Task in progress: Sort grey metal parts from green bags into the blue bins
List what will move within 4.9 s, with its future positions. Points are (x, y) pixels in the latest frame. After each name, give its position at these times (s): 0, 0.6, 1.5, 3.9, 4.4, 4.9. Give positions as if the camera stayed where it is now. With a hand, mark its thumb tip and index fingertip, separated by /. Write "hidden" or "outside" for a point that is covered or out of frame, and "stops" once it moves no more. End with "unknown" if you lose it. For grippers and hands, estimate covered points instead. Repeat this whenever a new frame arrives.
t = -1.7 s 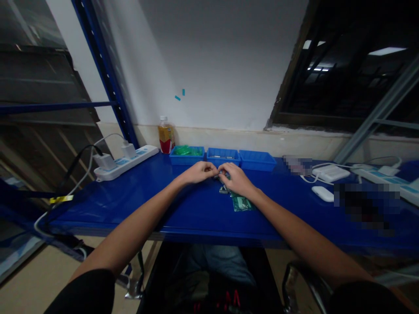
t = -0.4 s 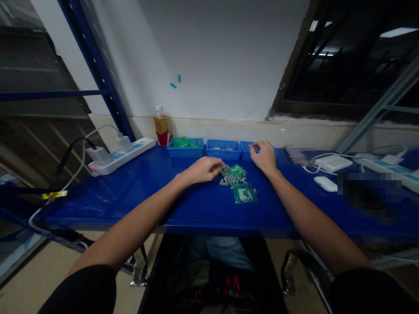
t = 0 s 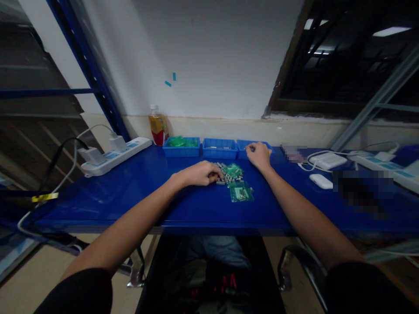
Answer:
small grey metal part: hidden (216, 177) (217, 156) (237, 141) stops
left hand: (213, 179)/(224, 182) (216, 180)/(220, 182) (218, 157)/(218, 147) unknown
right hand: (248, 147)/(247, 149) (240, 147)/(240, 149) (220, 160)/(218, 159) (238, 144)/(238, 145) (240, 144)/(240, 145) (236, 146)/(236, 153)

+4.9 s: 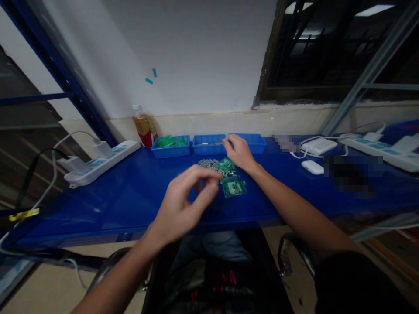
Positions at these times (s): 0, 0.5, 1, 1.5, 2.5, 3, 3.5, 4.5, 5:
small grey metal part: (226, 139) (217, 146) (212, 148) (238, 141) hidden hidden hidden hidden hidden
small grey metal part: hidden hidden hidden hidden (211, 150) (228, 138) (237, 141) hidden hidden
right hand: (225, 141)/(226, 147) (218, 144)/(221, 153) (215, 150)/(214, 151) (237, 141)/(237, 144) (212, 155)/(209, 151) (228, 140)/(228, 143) (236, 140)/(238, 144) (222, 145)/(222, 149) (213, 151)/(212, 149)

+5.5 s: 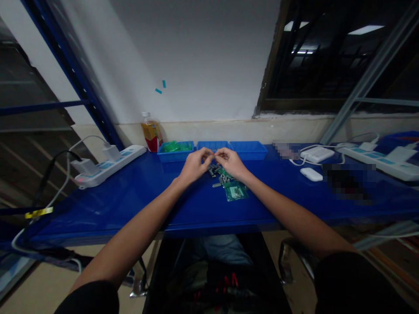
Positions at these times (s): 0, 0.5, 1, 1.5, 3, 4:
small grey metal part: (215, 155) (216, 154) (233, 144) hidden hidden hidden
left hand: (213, 157)/(213, 156) (216, 158)/(214, 156) (217, 172)/(219, 168) (215, 163)/(215, 165) (210, 166)/(210, 170) (212, 157)/(212, 163)
right hand: (215, 157)/(215, 157) (217, 154)/(216, 155) (233, 146)/(234, 149) (232, 148)/(235, 151) (216, 162)/(216, 161) (215, 159)/(213, 156)

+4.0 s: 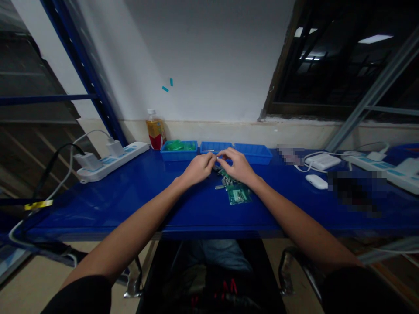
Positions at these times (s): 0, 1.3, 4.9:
right hand: (220, 160)/(217, 158) (222, 161)/(223, 159) (223, 167)/(223, 169)

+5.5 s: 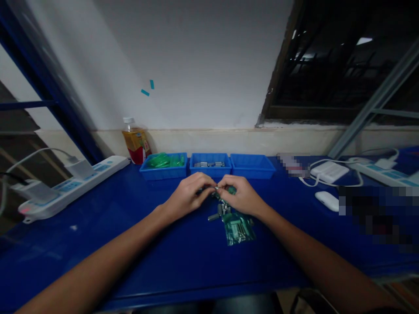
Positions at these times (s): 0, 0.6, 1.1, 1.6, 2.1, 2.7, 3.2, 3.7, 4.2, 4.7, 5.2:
small grey metal part: (216, 188) (212, 183) (244, 163) hidden hidden hidden hidden hidden hidden hidden hidden
small grey metal part: hidden hidden hidden (209, 188) (209, 186) (211, 185) (210, 187) (211, 186) (243, 166) hidden hidden
small grey metal part: hidden hidden hidden hidden hidden hidden hidden hidden hidden (202, 195) (212, 189)
left hand: (213, 190)/(215, 188) (207, 183)/(209, 187) (198, 203)/(199, 199) (206, 187)/(207, 181) (210, 192)/(210, 189) (211, 191)/(211, 184) (208, 188)/(208, 183) (206, 186)/(207, 190) (219, 202)/(218, 188) (203, 199)/(202, 194) (209, 191)/(208, 188)
right hand: (219, 190)/(219, 195) (217, 184)/(217, 183) (244, 164)/(246, 170) (213, 193)/(210, 188) (213, 190)/(215, 192) (215, 185)/(217, 190) (213, 188)/(215, 192) (212, 190)/(212, 187) (246, 166)/(246, 166) (235, 171)/(235, 172) (214, 193)/(213, 192)

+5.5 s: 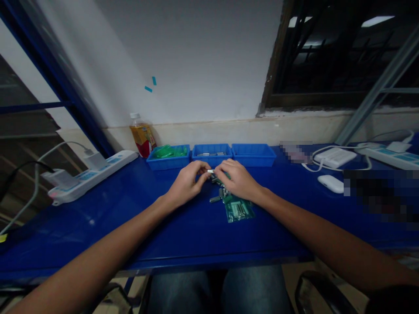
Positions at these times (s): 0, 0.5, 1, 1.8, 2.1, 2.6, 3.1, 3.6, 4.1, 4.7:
small grey metal part: (211, 171) (231, 152) hidden hidden hidden hidden hidden hidden hidden hidden
small grey metal part: hidden hidden (209, 177) (213, 175) (213, 172) (221, 173) hidden hidden hidden hidden
small grey metal part: hidden hidden hidden hidden hidden hidden hidden hidden (241, 156) (244, 140)
left hand: (209, 174)/(209, 172) (208, 180)/(208, 175) (210, 178)/(209, 180) (209, 174)/(212, 174) (211, 176)/(214, 171) (219, 179)/(221, 172) (205, 150)/(203, 153) (207, 153)/(208, 153) (214, 152)/(215, 152) (214, 153)/(212, 156)
right hand: (214, 173)/(215, 177) (233, 154)/(235, 157) (242, 154)/(241, 156) (215, 178)/(213, 174) (218, 173)/(217, 172) (225, 173)/(225, 175) (241, 145)/(239, 149) (240, 158)/(238, 158) (245, 159)/(241, 160) (246, 143)/(240, 139)

